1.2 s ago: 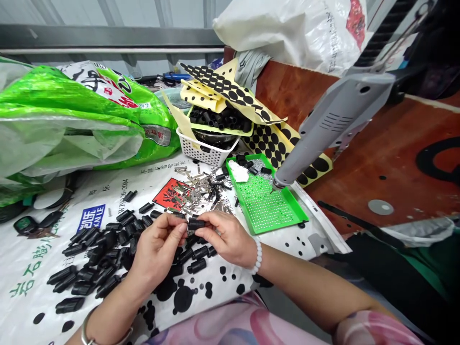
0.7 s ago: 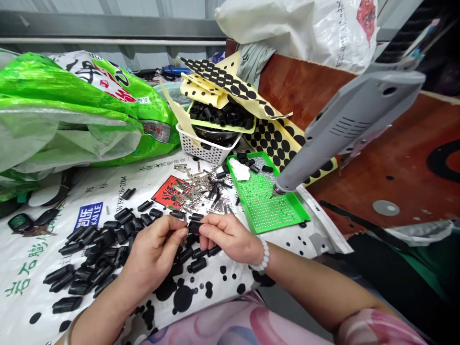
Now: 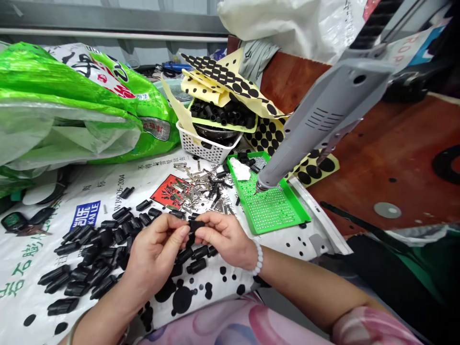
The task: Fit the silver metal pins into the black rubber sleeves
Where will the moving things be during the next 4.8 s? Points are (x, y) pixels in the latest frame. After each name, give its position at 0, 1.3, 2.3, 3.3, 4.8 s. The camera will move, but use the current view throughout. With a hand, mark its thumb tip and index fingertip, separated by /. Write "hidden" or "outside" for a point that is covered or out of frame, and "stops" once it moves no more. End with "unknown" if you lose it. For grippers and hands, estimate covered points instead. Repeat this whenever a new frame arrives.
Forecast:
black rubber sleeve: hidden (217, 170) (219, 196) (200, 222) (197, 225)
silver metal pin: hidden hidden (209, 197) (192, 221) hidden
left hand: (186, 228)/(184, 233) (180, 201)/(177, 204) (210, 200)/(209, 198) (187, 222)/(190, 225) (186, 219)/(183, 235)
right hand: (196, 231)/(191, 229) (218, 173)/(217, 172) (225, 201)/(219, 192) (204, 223)/(197, 217) (204, 235)/(196, 220)

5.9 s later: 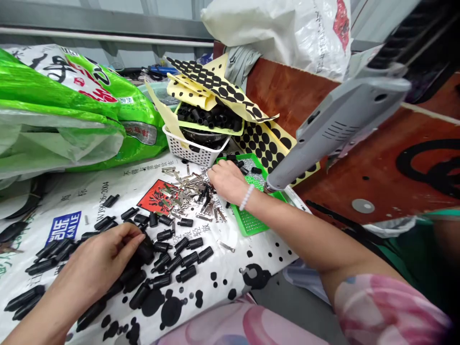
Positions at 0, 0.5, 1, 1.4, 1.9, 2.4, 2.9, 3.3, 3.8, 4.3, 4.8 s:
black rubber sleeve: hidden hidden (156, 231) (160, 233) (167, 236) (174, 240) (174, 240) (174, 242) (175, 245) (175, 262) (179, 251)
left hand: (145, 239)/(138, 237) (144, 235)/(140, 235) (162, 236)/(162, 221) (161, 241)/(160, 223) (173, 243)/(172, 225) (177, 247)/(177, 230) (173, 242)/(179, 232) (173, 248)/(180, 234) (174, 249)/(181, 235) (176, 249)/(179, 273) (176, 258)/(186, 244)
right hand: (213, 178)/(213, 181) (208, 176)/(208, 178) (188, 194)/(189, 190) (206, 188)/(201, 189) (186, 224)/(169, 214) (183, 231)/(174, 226) (188, 241)/(181, 239) (188, 240)/(186, 244) (189, 244)/(189, 248) (188, 268)/(184, 264) (190, 249)/(190, 251)

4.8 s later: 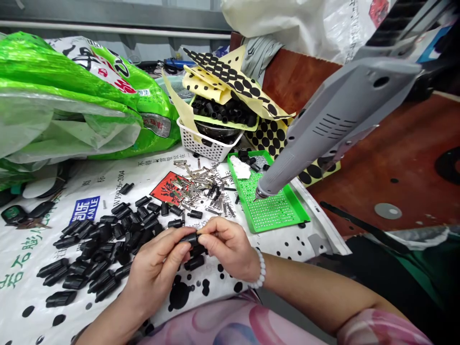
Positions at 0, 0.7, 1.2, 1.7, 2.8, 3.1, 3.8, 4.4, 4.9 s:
black rubber sleeve: (190, 239) (188, 233) (193, 234) (189, 239) (171, 245) (169, 241) (164, 233) (165, 243) hidden
left hand: (187, 245)/(196, 233) (180, 232)/(186, 228) (183, 240)/(187, 235) (178, 238)/(173, 244) (168, 239)/(168, 240) unknown
right hand: (201, 238)/(200, 240) (191, 242)/(188, 228) (191, 241)/(189, 234) (189, 242)/(184, 237) (163, 263)/(165, 250) (202, 182)/(203, 176) (162, 239)/(168, 233) (164, 236)/(169, 249) (237, 158)/(240, 161)

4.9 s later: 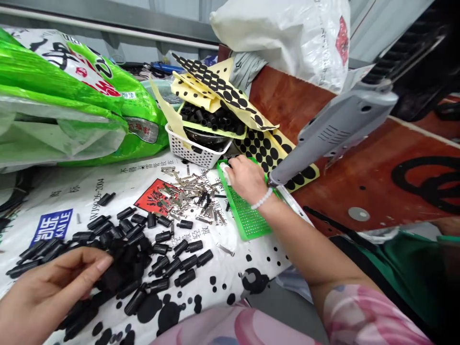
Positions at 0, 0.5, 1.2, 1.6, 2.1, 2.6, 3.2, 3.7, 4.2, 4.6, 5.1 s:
black rubber sleeve: hidden hidden (226, 194) (209, 225) (198, 235) (195, 236) (196, 239) (188, 231) hidden hidden hidden
silver metal pin: hidden hidden (211, 203) (190, 225) (183, 232) hidden hidden hidden hidden hidden hidden
right hand: (227, 166)/(229, 169) (237, 165)/(236, 167) (230, 193)/(224, 184) (212, 227)/(212, 217) (206, 245)/(200, 234) (206, 244)/(193, 230) (201, 248)/(193, 236) (193, 242)/(187, 227) (238, 176)/(233, 176) (244, 173)/(240, 177) (236, 187)/(233, 181)

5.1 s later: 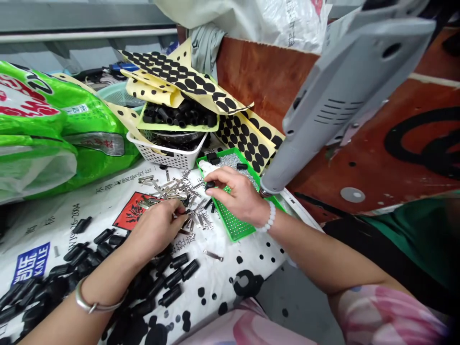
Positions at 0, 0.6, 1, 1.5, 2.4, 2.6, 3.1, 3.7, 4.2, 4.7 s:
black rubber sleeve: (211, 184) (173, 251) (163, 262) (167, 251) (164, 261) (164, 266) (166, 273) (173, 268) (170, 264) (159, 270)
silver metal pin: (185, 208) (158, 248) (157, 253) hidden hidden hidden hidden hidden hidden hidden
left hand: (187, 216)/(185, 218) (152, 245)/(152, 238) (156, 253)/(161, 259) (153, 258)/(158, 257) (150, 262)/(148, 279) (155, 259)/(150, 280) (161, 266)/(154, 289) (161, 275)/(165, 273) (156, 274)/(162, 274) (146, 278)/(151, 271)
right hand: (209, 190)/(204, 184) (181, 255)/(175, 240) (177, 263)/(163, 252) (173, 255)/(167, 243) (169, 270)/(166, 254) (174, 272)/(164, 260) (182, 273)/(167, 268) (178, 271)/(173, 261) (174, 266)/(170, 257) (164, 270)/(162, 260)

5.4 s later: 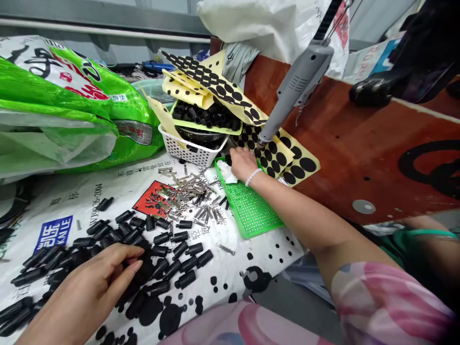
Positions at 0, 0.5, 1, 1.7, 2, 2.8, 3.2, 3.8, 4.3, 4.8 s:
black rubber sleeve: hidden (230, 163) (231, 182) (209, 219) (199, 223) (194, 229) (191, 235) (179, 248) hidden hidden
silver metal pin: hidden hidden (197, 185) (188, 191) (188, 210) hidden hidden hidden hidden hidden
left hand: (141, 263)/(142, 254) (208, 190)/(204, 190) (198, 189)/(196, 189) (191, 193)/(187, 187) (188, 209)/(182, 203) (182, 230)/(177, 232) (182, 232)/(179, 234) (175, 242)/(172, 244) (176, 227)/(175, 222) (200, 200)/(202, 200)
right hand: (234, 159)/(231, 158) (233, 166)/(229, 163) (233, 187)/(226, 179) (212, 225)/(204, 214) (202, 231)/(196, 217) (197, 234)/(189, 225) (194, 242)/(189, 234) (182, 255)/(179, 247) (215, 192)/(209, 191) (232, 159)/(231, 161)

